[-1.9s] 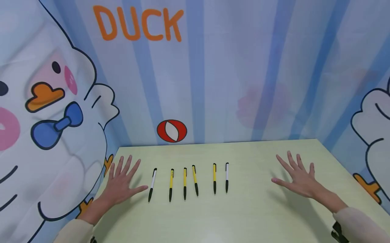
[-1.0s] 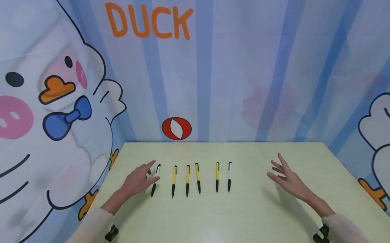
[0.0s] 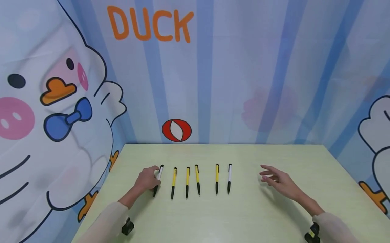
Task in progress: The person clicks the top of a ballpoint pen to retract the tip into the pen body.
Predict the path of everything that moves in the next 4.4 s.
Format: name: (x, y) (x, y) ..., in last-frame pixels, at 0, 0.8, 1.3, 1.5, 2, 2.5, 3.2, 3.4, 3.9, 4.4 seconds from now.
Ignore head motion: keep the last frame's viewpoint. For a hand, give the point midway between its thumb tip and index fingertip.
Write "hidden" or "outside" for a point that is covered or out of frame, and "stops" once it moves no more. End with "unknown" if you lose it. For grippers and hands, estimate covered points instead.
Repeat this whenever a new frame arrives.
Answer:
white ballpoint pen: (158, 181) (171, 175) (189, 176) (196, 174) (208, 176) (214, 177) (215, 178) (216, 177) (212, 175) (188, 174)
left hand: (161, 171) (174, 166) (191, 164) (197, 163) (208, 165) (213, 166) (214, 167) (215, 166) (211, 165) (190, 163)
right hand: (257, 168) (253, 166) (241, 164) (236, 163) (222, 161) (214, 167) (213, 169) (214, 167) (217, 166) (234, 169)

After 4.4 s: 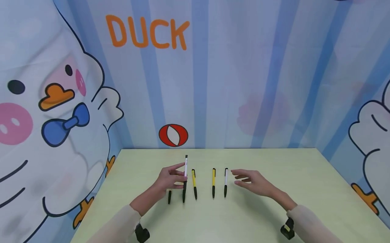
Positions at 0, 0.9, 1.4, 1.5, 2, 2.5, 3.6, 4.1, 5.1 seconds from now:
white ballpoint pen: (185, 178) (152, 182) (150, 188) stops
yellow ballpoint pen: (171, 188) (171, 188) (171, 188) (171, 188) (171, 188) (170, 188) (184, 182) (200, 181) (213, 182)
left hand: (186, 167) (155, 175) (153, 182) (153, 182) (163, 175) (173, 178) (186, 172) (200, 171) (211, 171)
right hand: (230, 172) (241, 172) (244, 173) (244, 173) (249, 174) (249, 176) (237, 167) (223, 167) (211, 172)

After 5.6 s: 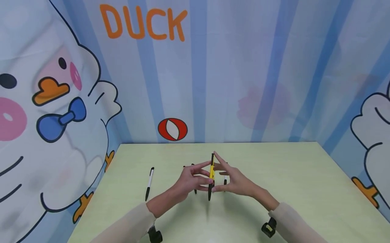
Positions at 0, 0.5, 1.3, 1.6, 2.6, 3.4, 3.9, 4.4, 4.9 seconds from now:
yellow ballpoint pen: (211, 177) (198, 174) (169, 179) (163, 181) (166, 184) stops
yellow ballpoint pen: (184, 181) (184, 181) (184, 181) (184, 181) (184, 181) (184, 182) (181, 182) (183, 178) (195, 182)
left hand: (210, 166) (198, 164) (172, 170) (167, 173) (174, 169) (186, 172) (183, 171) (185, 169) (196, 172)
right hand: (211, 165) (221, 162) (232, 165) (234, 167) (239, 169) (239, 170) (239, 170) (235, 169) (225, 166)

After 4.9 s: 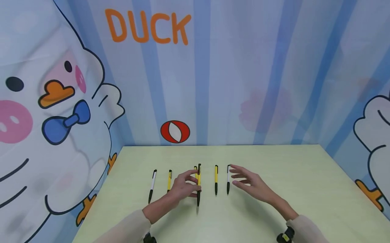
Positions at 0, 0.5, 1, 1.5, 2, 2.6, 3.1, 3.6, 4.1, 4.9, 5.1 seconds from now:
yellow ballpoint pen: (199, 185) (210, 185) (215, 186) (216, 185) (205, 183) (192, 181) (186, 185) stops
left hand: (199, 175) (209, 173) (214, 174) (215, 173) (204, 173) (193, 172) (188, 176) (188, 176) (199, 171) (203, 173) (205, 173)
right hand: (228, 169) (216, 170) (213, 174) (214, 171) (226, 171) (242, 175) (244, 176) (244, 177) (244, 176) (240, 175) (238, 174)

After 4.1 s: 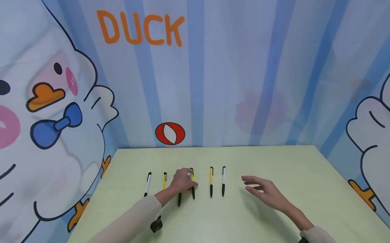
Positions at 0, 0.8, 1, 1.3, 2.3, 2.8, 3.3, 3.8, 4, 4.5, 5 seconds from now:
yellow ballpoint pen: (193, 183) (196, 184) (198, 183) (200, 184) (211, 191) (213, 192) (198, 186) (193, 187) (191, 185) (192, 185) (195, 186)
left hand: (194, 173) (198, 175) (200, 175) (201, 175) (210, 178) (212, 179) (199, 176) (194, 176) (192, 176) (194, 177) (196, 175)
right hand: (239, 177) (235, 176) (233, 175) (230, 173) (209, 178) (214, 177) (231, 169) (238, 173) (239, 175) stops

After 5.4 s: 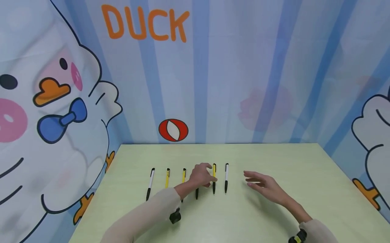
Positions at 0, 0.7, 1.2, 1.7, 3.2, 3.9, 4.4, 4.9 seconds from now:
right hand: (242, 173) (241, 172) (235, 170) (222, 168) (219, 169) (238, 168) (244, 169) (246, 169)

